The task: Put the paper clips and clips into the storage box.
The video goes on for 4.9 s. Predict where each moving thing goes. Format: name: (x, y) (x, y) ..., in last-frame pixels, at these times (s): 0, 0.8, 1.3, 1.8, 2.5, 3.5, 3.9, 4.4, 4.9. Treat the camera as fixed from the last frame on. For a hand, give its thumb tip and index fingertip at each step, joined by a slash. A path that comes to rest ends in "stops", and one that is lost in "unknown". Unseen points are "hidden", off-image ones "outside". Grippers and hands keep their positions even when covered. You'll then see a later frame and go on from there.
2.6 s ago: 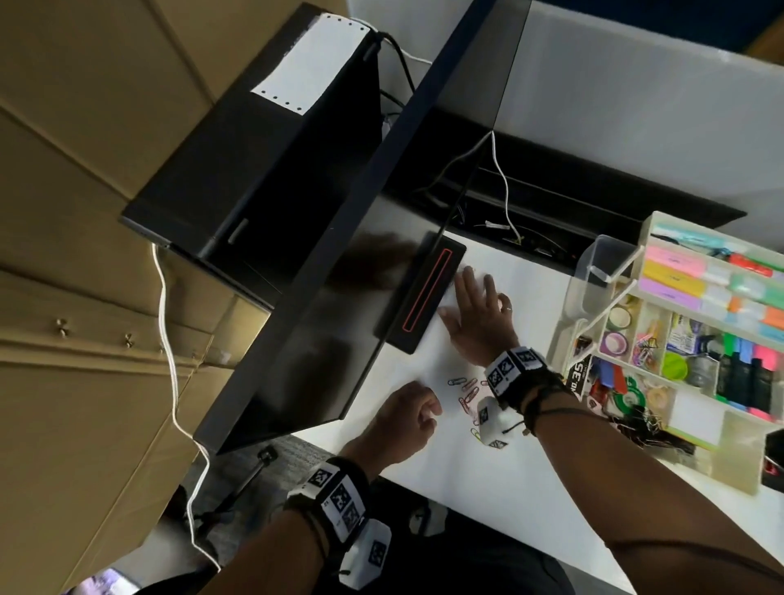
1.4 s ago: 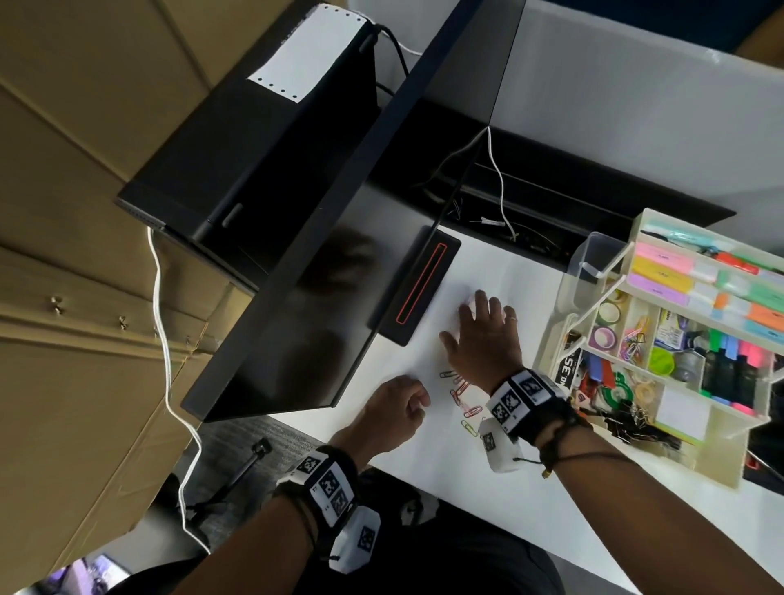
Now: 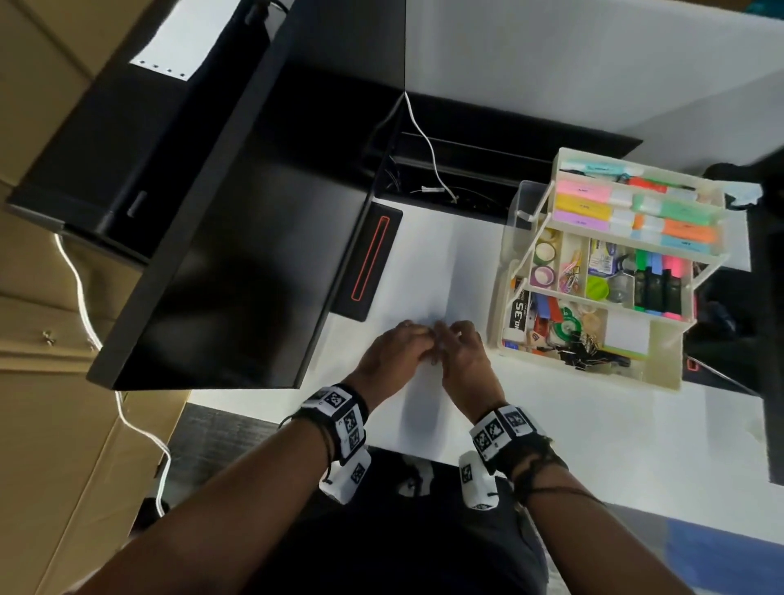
bunch of colored paper clips: hidden hidden (559, 273) (583, 268) (571, 273) stops
left hand: (429, 353)/(434, 352) (423, 337)/(423, 328) (529, 269)/(529, 252) (581, 269)/(586, 261) (398, 359)/(401, 339) (431, 351)/(428, 341) (411, 355)/(409, 346) (415, 354)/(415, 347) (425, 342)/(419, 347)
right hand: (449, 357)/(437, 326) (455, 367)/(447, 349) (583, 283)/(572, 290) (599, 287)/(590, 287) (474, 408)/(474, 387) (448, 371)/(440, 369) (465, 372)/(461, 365) (455, 368)/(458, 367) (471, 381)/(481, 382)

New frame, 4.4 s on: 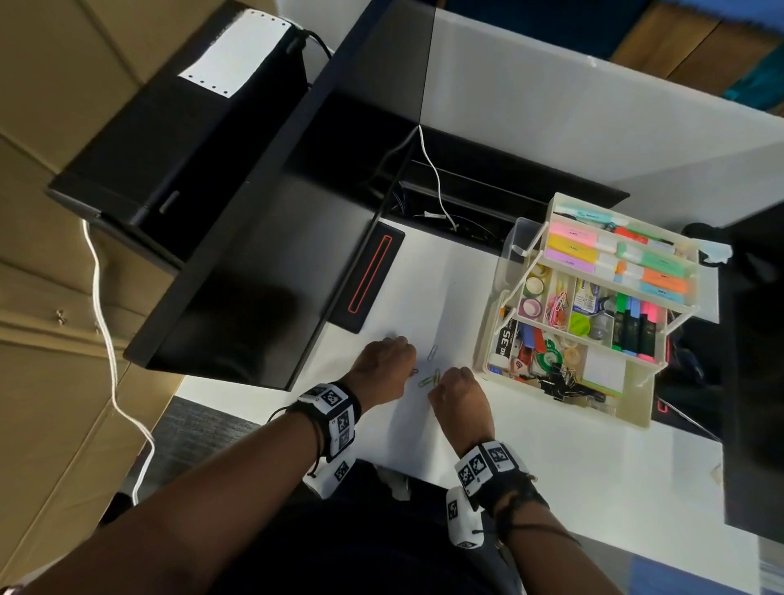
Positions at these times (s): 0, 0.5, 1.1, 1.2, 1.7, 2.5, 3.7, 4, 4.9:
yellow-green paper clips: (429, 380) (429, 380) (429, 380) (429, 380) (429, 380) hidden (442, 389) (443, 388) (443, 381)
left hand: (404, 370)/(404, 363) (414, 360)/(408, 363) (560, 308)/(560, 307) (561, 311)/(563, 310) (410, 351)/(450, 339) (422, 367)/(412, 369) (446, 373)/(445, 380) (422, 390)/(421, 398) (344, 388)/(349, 383)
right hand: (440, 387)/(443, 387) (455, 401)/(465, 403) (568, 318)/(562, 326) (577, 332)/(572, 334) (466, 396)/(459, 376) (440, 393)/(436, 391) (466, 427)/(470, 414) (471, 416)/(474, 399) (450, 389)/(452, 389)

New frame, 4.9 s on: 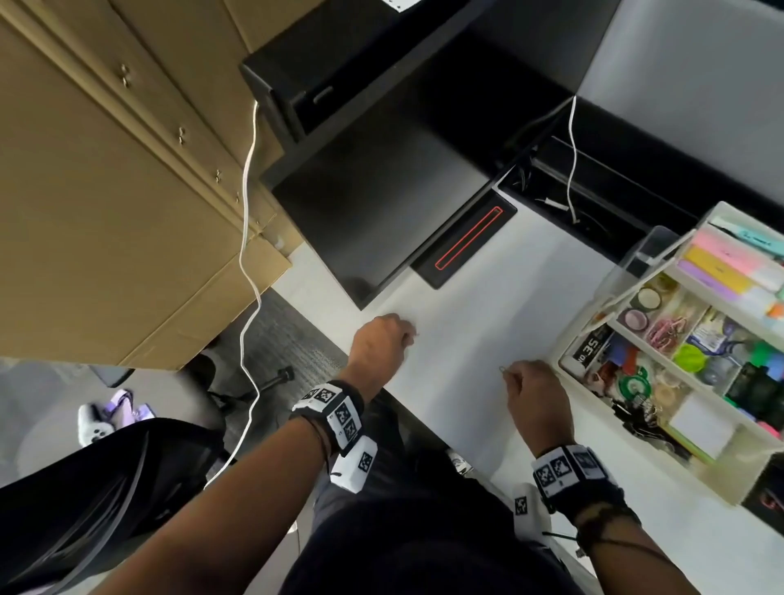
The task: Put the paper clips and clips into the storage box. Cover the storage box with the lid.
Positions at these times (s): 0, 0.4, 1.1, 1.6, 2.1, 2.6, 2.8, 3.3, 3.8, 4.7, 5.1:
pink paper clip: (403, 339) (403, 339) hidden hidden hidden hidden hidden (475, 360) (498, 344) hidden hidden
left hand: (407, 333)/(413, 331) (381, 338)/(380, 341) (403, 324)/(405, 330) (432, 336)/(432, 336) (465, 350)/(467, 345) (465, 342)/(456, 336) (464, 343)/(455, 340) (473, 356)/(465, 349) (470, 352)/(465, 351) (487, 340)/(488, 344) (483, 342)/(496, 338)
right hand: (508, 375)/(510, 376) (502, 381)/(505, 385) (505, 402)/(505, 398) (668, 354)/(667, 344) (685, 326)/(681, 326) (526, 418)/(550, 379) (517, 419)/(555, 377) (511, 397)/(520, 380) (512, 408)/(521, 396) (601, 374)/(597, 372) (598, 386)/(596, 377)

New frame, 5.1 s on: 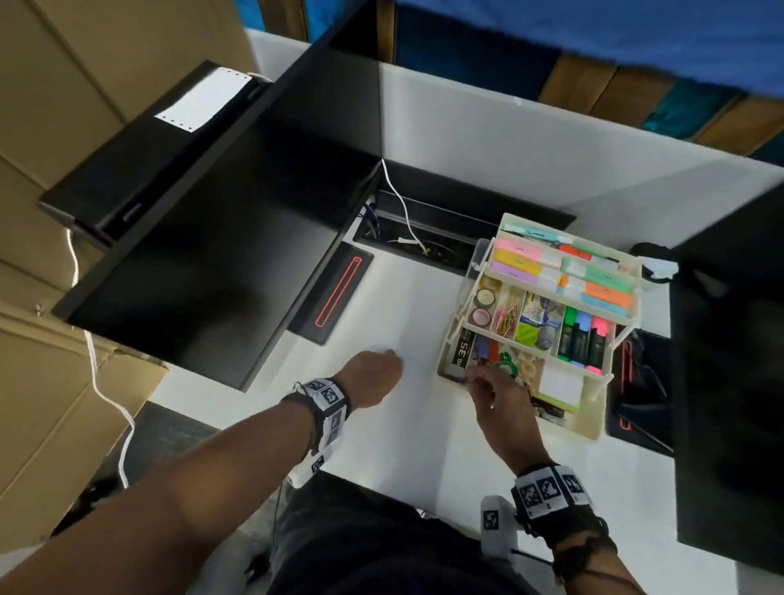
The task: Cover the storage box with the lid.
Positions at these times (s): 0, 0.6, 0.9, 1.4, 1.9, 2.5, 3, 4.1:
clear plastic tiered storage box with hinged lid: (543, 325) (543, 325) (543, 325) (538, 323) (533, 330) (533, 338) (535, 344) (532, 374)
left hand: (376, 380)/(388, 372) (497, 316)/(493, 318) (512, 329)/(508, 313) (505, 235)/(506, 254) (490, 266)/(496, 254) (476, 312)/(477, 286) (508, 240)/(478, 221) (477, 370)/(480, 331)
right hand: (471, 384)/(467, 376) (537, 336)/(526, 336) (567, 368)/(562, 361) (638, 319)/(628, 322) (640, 318)/(626, 337) (624, 368)/(625, 368) (612, 403)/(619, 395) (610, 429)/(606, 426)

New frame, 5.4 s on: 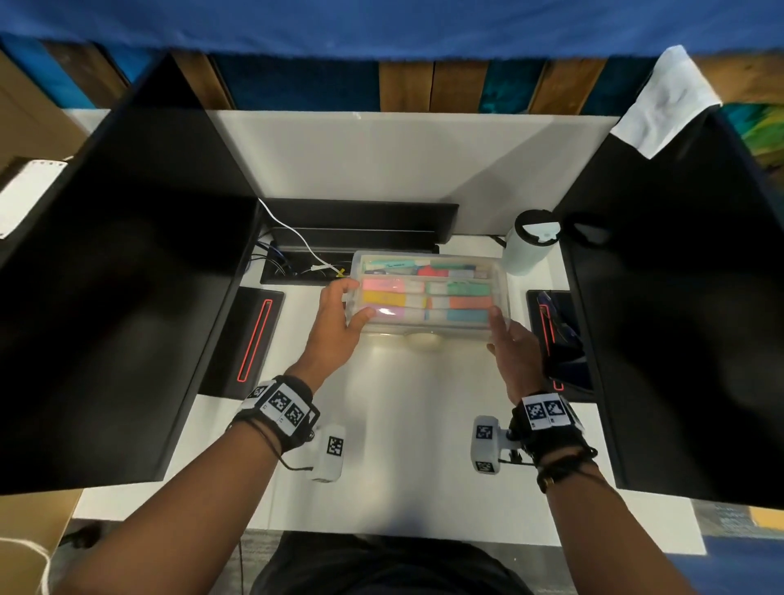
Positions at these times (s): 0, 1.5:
left hand: (373, 308)/(359, 289) (403, 337)/(430, 357)

